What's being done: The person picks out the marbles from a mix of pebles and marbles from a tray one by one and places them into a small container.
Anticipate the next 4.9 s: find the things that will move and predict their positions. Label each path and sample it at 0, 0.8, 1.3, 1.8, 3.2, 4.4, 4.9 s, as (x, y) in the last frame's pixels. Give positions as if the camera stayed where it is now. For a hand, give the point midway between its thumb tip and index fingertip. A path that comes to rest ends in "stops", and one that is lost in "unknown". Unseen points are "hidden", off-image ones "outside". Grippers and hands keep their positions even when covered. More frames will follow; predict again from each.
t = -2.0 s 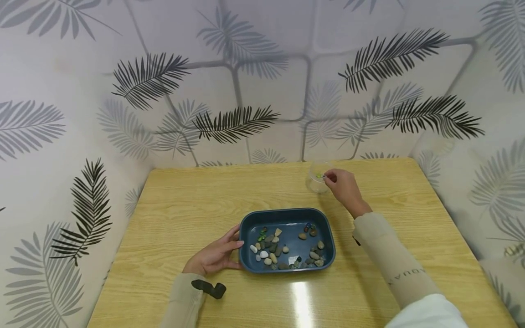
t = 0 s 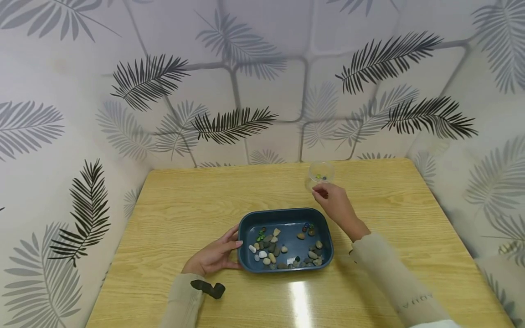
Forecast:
green glass marble: (261, 237) (261, 237) (261, 237) (261, 237) (262, 235) (262, 229) (272, 222)
right hand: (310, 190) (289, 218) (276, 228) (268, 230) (262, 231) (262, 226) (272, 219)

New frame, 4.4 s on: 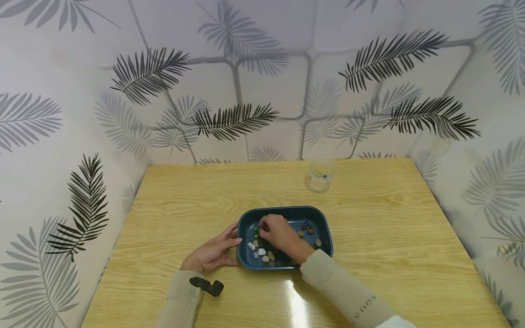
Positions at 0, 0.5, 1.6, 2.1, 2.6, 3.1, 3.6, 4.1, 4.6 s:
green glass marble: (262, 227) (272, 220) (314, 188) (323, 180) (326, 176) (325, 175) (326, 176) (325, 175) hidden
right hand: (261, 224) (272, 217) (310, 188) (319, 179) (323, 173) (322, 174) (321, 174) (321, 174) (313, 182)

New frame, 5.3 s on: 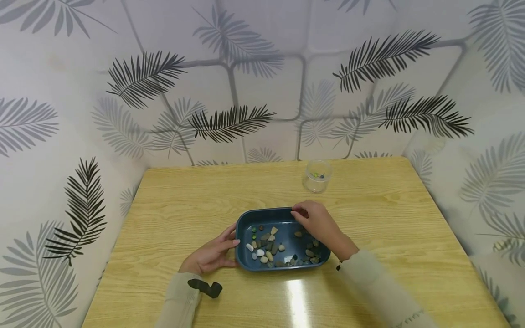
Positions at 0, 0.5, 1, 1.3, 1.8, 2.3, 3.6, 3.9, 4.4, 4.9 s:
green glass marble: (253, 236) (253, 236) (253, 236) (253, 236) (253, 236) (254, 236) (254, 235) (257, 228) (274, 217) (304, 199)
right hand: (291, 209) (280, 224) (267, 230) (261, 230) (256, 229) (255, 229) (254, 228) (258, 224) (274, 214) (301, 197)

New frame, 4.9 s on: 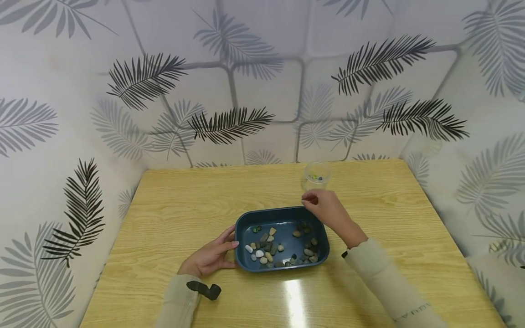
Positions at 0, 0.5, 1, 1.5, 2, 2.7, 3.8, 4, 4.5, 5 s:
green glass marble: (304, 200) (323, 185) (323, 177) (320, 177) (320, 177) (321, 178) hidden hidden hidden hidden
right hand: (300, 198) (319, 184) (319, 177) (317, 176) (317, 176) (319, 177) (307, 198) (301, 206) (283, 225) (269, 227)

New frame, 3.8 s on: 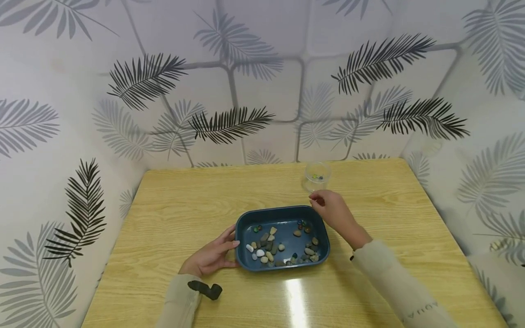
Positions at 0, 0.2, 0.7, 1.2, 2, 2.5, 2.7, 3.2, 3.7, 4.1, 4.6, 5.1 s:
dark glass marble: (259, 228) (259, 228) (259, 228) (259, 228) (259, 228) (261, 226) (261, 226) (260, 226) (260, 226) (261, 226) (273, 220) (289, 215)
right hand: (308, 197) (301, 205) (283, 224) (270, 226) (262, 224) (261, 222) (261, 222) (260, 223) (260, 223) (260, 223) (273, 215) (286, 210)

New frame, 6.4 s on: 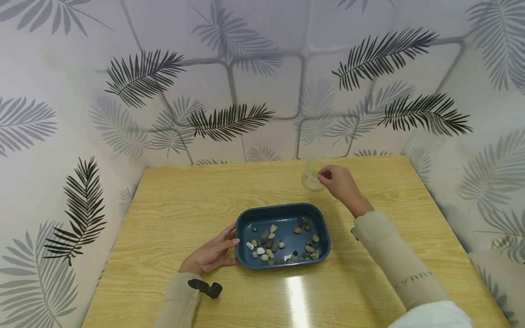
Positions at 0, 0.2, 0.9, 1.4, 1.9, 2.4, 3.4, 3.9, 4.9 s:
right hand: (315, 175) (315, 175) (315, 173) (315, 173) (316, 173) (310, 182) (290, 212) (275, 220) (259, 223)

